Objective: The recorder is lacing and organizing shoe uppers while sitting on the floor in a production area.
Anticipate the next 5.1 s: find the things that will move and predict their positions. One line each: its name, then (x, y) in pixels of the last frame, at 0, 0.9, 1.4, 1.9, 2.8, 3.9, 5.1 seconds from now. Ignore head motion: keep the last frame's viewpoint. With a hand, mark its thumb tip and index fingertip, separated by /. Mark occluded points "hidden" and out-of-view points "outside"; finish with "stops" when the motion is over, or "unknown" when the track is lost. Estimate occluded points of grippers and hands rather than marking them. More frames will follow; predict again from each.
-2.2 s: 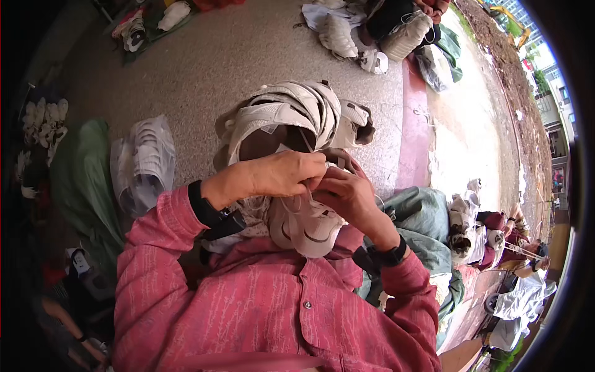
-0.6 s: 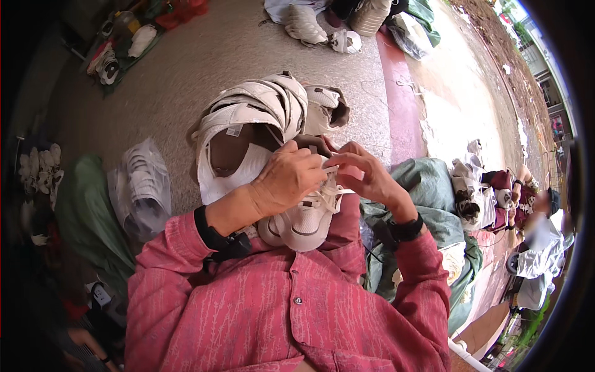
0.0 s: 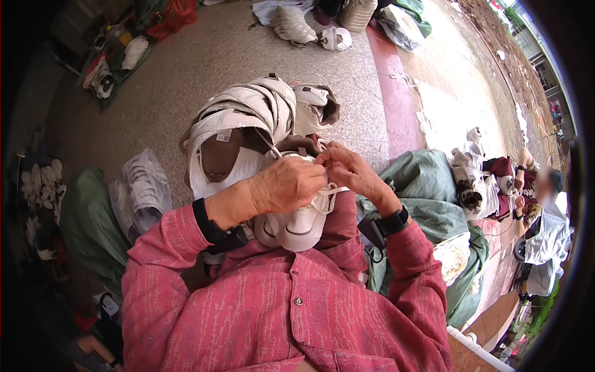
flat white shoelace: (324, 193) (309, 183) (305, 182) (308, 188) stops
left hand: (314, 191)/(314, 187) (300, 158)/(296, 152) (294, 166)/(295, 162) (295, 180)/(293, 169) (295, 191)/(291, 185) (303, 181)/(296, 177) (299, 174)/(296, 171)
right hand: (332, 174)/(319, 165) (346, 168)/(342, 159) (313, 179)/(322, 175) (317, 151)/(321, 147) (321, 193)/(321, 186) (329, 190)/(329, 186) (331, 166)/(330, 178)

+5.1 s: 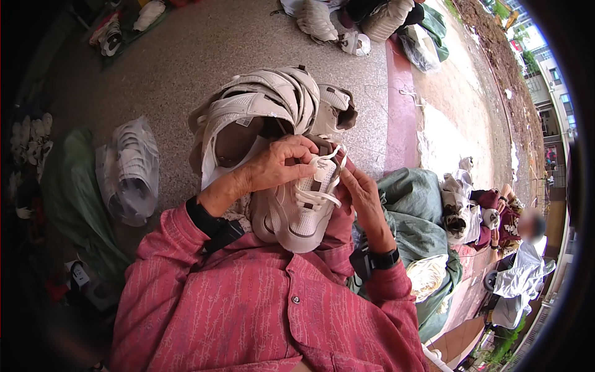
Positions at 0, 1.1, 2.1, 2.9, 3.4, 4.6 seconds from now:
flat white shoelace: (318, 189) (314, 185) (320, 192) (317, 199) (314, 201) (312, 191)
left hand: (312, 173)/(309, 170) (280, 138)/(283, 163) (108, 123)/(122, 104) (307, 198)/(313, 199) (309, 207)/(309, 204) (310, 181)/(307, 178)
right hand: (343, 170)/(338, 182) (432, 163)/(418, 165) (464, 239)/(463, 228) (326, 209)/(325, 199) (328, 205)/(326, 196) (323, 188)/(323, 188)

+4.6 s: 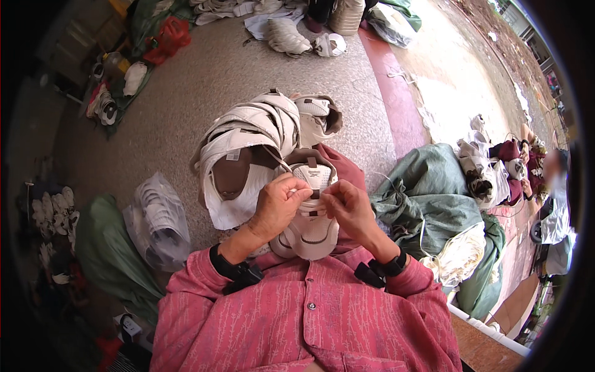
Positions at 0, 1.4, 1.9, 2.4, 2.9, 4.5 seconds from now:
left hand: (309, 193)/(306, 190) (301, 201)/(304, 192) (300, 192)/(301, 186) (305, 193)/(303, 189) (302, 198)/(302, 192) (240, 211)/(232, 191)
right hand: (324, 195)/(325, 195) (328, 198)/(326, 192) (330, 196)/(330, 192) (329, 200)/(327, 196) (325, 197)/(327, 193) (419, 169)/(415, 169)

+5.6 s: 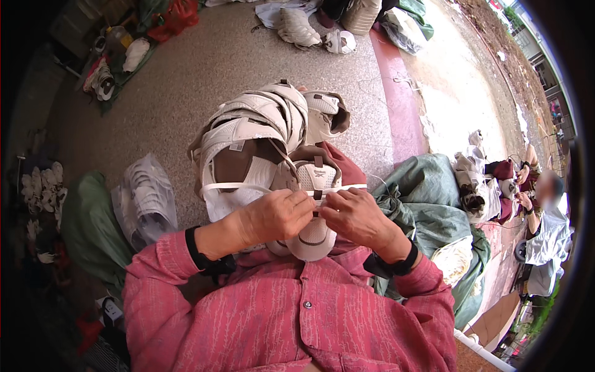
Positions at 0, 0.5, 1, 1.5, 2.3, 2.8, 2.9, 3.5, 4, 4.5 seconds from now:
left hand: (300, 216)/(304, 208) (292, 194)/(288, 189) (293, 196)/(282, 194) (296, 185)/(285, 184) (266, 218)/(278, 200) (250, 183)/(273, 178) (255, 178)/(277, 172) (228, 172)/(247, 177) (115, 214)/(124, 206) (185, 195)/(194, 173)
right hand: (329, 219)/(325, 212) (349, 201)/(352, 200) (371, 193)/(373, 185) (358, 182)/(343, 186) (434, 195)/(430, 187) (442, 205)/(439, 195) (441, 204)/(438, 194) (444, 206)/(441, 201) (450, 204)/(448, 201) (419, 183)/(414, 180)

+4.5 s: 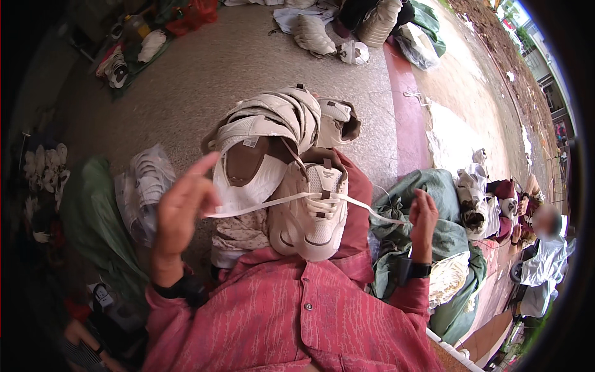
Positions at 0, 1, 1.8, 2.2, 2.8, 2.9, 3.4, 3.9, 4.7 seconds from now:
flat white shoelace: (324, 200) (322, 202) (323, 202) (317, 200) (310, 199) (310, 199) (309, 202) (332, 198) (332, 206)
left hand: (197, 184)/(208, 164) (299, 196)/(291, 203) (298, 192)/(293, 201) (305, 193)/(297, 199) (302, 193)/(303, 174) (300, 194)/(302, 178) (301, 202)/(298, 186) (310, 203)/(306, 199) (336, 192)/(337, 188)
right hand: (422, 194)/(417, 192) (346, 192)/(349, 194) (349, 183)/(345, 171) (328, 188)/(322, 179) (316, 192)/(313, 186) (315, 194)/(311, 187) (314, 190)/(308, 185) (410, 148)/(394, 149) (348, 207)/(348, 187)

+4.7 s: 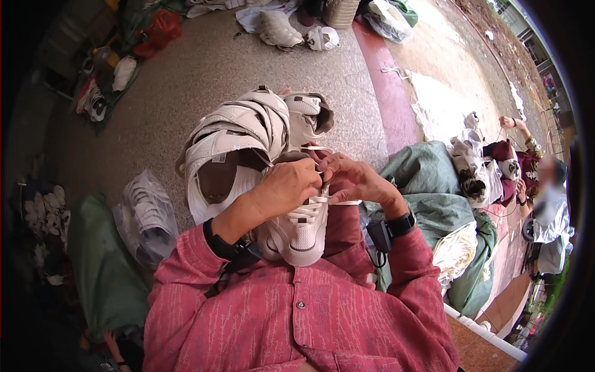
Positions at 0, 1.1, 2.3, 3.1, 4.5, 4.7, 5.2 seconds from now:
flat white shoelace: (314, 205) (306, 199) (307, 191) stops
left hand: (316, 190)/(316, 185) (230, 104)/(235, 91) (299, 150)/(305, 150) (293, 161)/(303, 148) (229, 165)/(239, 151) (225, 162)/(230, 140) (159, 189)/(174, 145)
right hand: (332, 202)/(328, 182) (337, 185)/(330, 173) (345, 201)/(331, 190) (334, 169)/(332, 159) (369, 166)/(364, 155) (379, 159)/(377, 143) (404, 185)/(401, 176)

